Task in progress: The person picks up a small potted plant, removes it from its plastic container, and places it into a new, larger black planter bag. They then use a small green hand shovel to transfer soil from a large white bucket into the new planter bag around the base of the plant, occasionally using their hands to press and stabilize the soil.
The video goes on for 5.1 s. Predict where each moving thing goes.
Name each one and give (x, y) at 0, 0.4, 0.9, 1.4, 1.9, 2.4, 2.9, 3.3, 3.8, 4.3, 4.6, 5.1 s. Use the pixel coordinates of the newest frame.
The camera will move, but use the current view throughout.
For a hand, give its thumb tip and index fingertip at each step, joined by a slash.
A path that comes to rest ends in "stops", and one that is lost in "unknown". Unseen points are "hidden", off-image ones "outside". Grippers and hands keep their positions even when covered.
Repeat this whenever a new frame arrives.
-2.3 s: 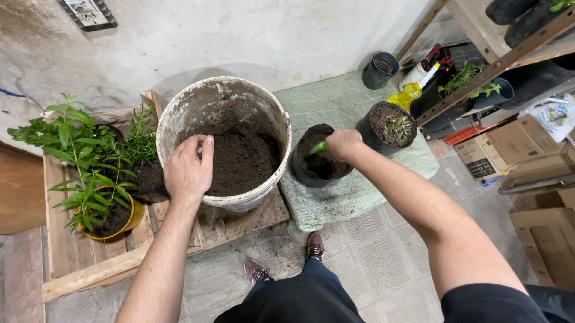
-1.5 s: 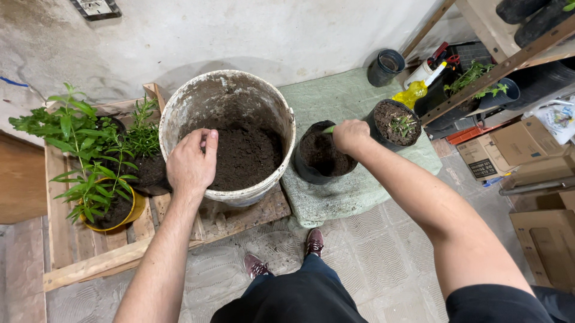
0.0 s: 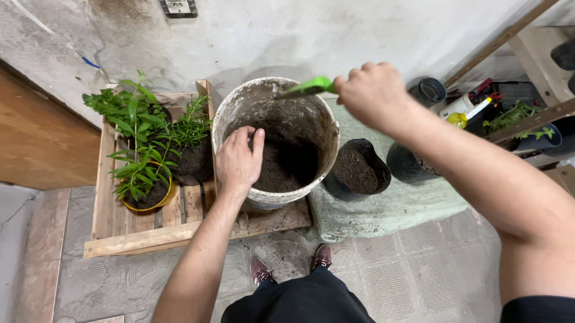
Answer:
green hand shovel: (314, 86) (298, 124) (285, 154) (288, 151) (292, 158) (321, 142) (362, 122) (428, 145) (377, 166) (366, 182) (381, 180) (372, 169)
left hand: (260, 132)/(252, 132) (264, 131)/(253, 131) (266, 132)/(254, 133) (266, 133)/(254, 134) (267, 133)/(255, 135) (268, 134)/(257, 135) (269, 136)/(259, 140) (270, 139)/(258, 146) (271, 139)/(258, 149) (302, 152)/(290, 148) (306, 152)/(293, 151) (304, 151)/(288, 153)
right hand: (346, 99)/(351, 94) (306, 131)/(308, 134) (301, 140)/(305, 142) (303, 152)/(307, 156) (306, 153)/(314, 152) (336, 147)/(338, 146) (385, 132)/(388, 134) (444, 157)/(449, 160) (385, 185)/(387, 175) (380, 213)/(377, 197) (396, 195)/(389, 184) (389, 189)/(379, 181)

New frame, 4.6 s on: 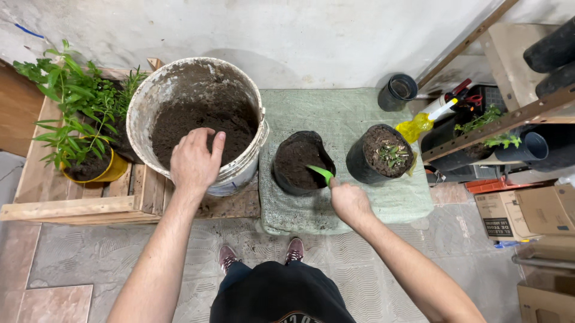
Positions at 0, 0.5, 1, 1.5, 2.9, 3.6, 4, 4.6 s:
green hand shovel: (324, 174) (315, 162) (319, 162) (317, 170) (319, 182) (331, 169) (332, 174) (337, 158)
left hand: (224, 135)/(214, 133) (222, 134)/(208, 135) (282, 176)/(270, 169) (285, 180)/(272, 171) (286, 172)/(277, 172) (283, 169)/(275, 172) stops
right hand: (337, 191)/(333, 180) (330, 184)/(323, 175) (320, 179)/(319, 160) (314, 182)/(311, 173) (323, 198)/(317, 193) (331, 184)/(327, 170) (330, 182)/(331, 175) (335, 166)/(331, 156)

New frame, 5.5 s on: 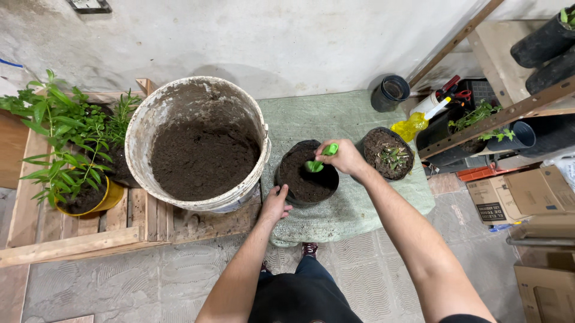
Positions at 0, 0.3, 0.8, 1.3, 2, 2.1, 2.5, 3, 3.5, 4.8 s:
green hand shovel: (321, 159) (323, 156) (317, 144) (305, 135) (307, 161) (311, 168) (307, 167) (315, 169) (305, 175) (314, 182)
left hand: (286, 183)/(278, 187) (286, 182)/(277, 188) (286, 180)/(276, 188) (285, 181)/(275, 189) (287, 186)/(272, 174) (287, 187)/(273, 174) (288, 191)/(274, 174) (293, 201)/(278, 173) (294, 203)/(275, 175) (302, 208)/(276, 181)
right hand: (316, 163)/(316, 156) (320, 157)/(319, 149) (313, 146)/(310, 140) (302, 141)/(298, 137) (309, 154)/(311, 152) (308, 162)/(311, 160) (305, 161)/(307, 159) (311, 166)/(310, 162) (302, 172)/(302, 169) (312, 189)/(309, 182)

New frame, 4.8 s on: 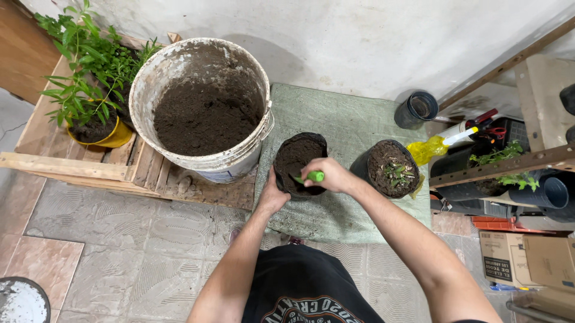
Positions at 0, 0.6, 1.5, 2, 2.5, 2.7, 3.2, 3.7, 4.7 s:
green hand shovel: (308, 178) (303, 163) (322, 165) (320, 158) (312, 158) (319, 148) (310, 144) (319, 139) (325, 158)
right hand: (304, 184)/(303, 175) (297, 172)/(291, 159) (313, 172)/(312, 169) (311, 168)/(310, 166) (310, 166)/(306, 166) (313, 164)/(311, 158) (311, 156)/(305, 153) (318, 153)/(313, 152) (321, 170)/(317, 164)

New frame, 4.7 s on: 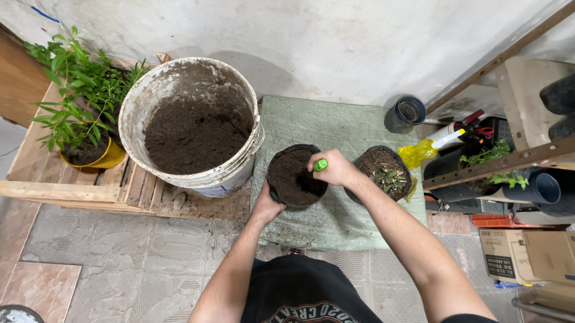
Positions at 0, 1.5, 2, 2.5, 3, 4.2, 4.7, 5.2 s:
green hand shovel: (317, 167) (326, 178) (318, 176) (310, 172) (303, 171) (299, 162) (283, 163) (304, 157)
right hand: (314, 179)/(309, 173) (320, 185)/(319, 178) (311, 189)/(308, 184) (306, 186)/(301, 183) (298, 181)/(293, 178) (294, 175)/(292, 171) (282, 173)/(283, 168) (304, 167)/(301, 163)

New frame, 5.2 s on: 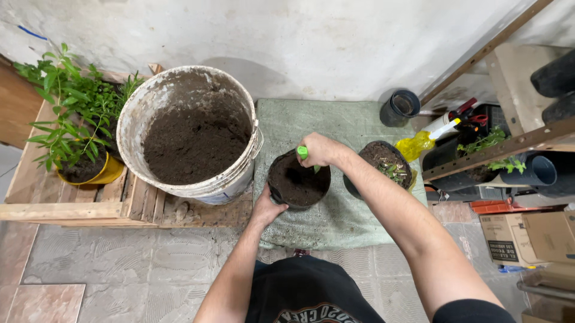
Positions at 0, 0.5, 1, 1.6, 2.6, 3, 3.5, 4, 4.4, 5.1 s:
green hand shovel: (305, 155) (300, 168) (301, 166) (308, 171) (331, 108) (171, 102) (167, 119) (162, 123) stops
left hand: (292, 202)/(271, 178) (292, 205)/(271, 179) (293, 205)/(271, 180) (291, 206)/(270, 180) (278, 200)/(271, 187) (250, 203)/(247, 191) (256, 214)/(256, 202) (311, 205)/(315, 193) (362, 186)/(361, 172) (378, 178)/(379, 166)
right hand: (305, 164)/(303, 162) (287, 175)/(287, 170) (301, 178)/(299, 175) (301, 179)/(298, 173) (333, 91)/(343, 86) (151, 86)/(168, 82) (154, 124)/(178, 112) (317, 166)/(317, 154) (410, 185)/(409, 181) (396, 179)/(394, 172)

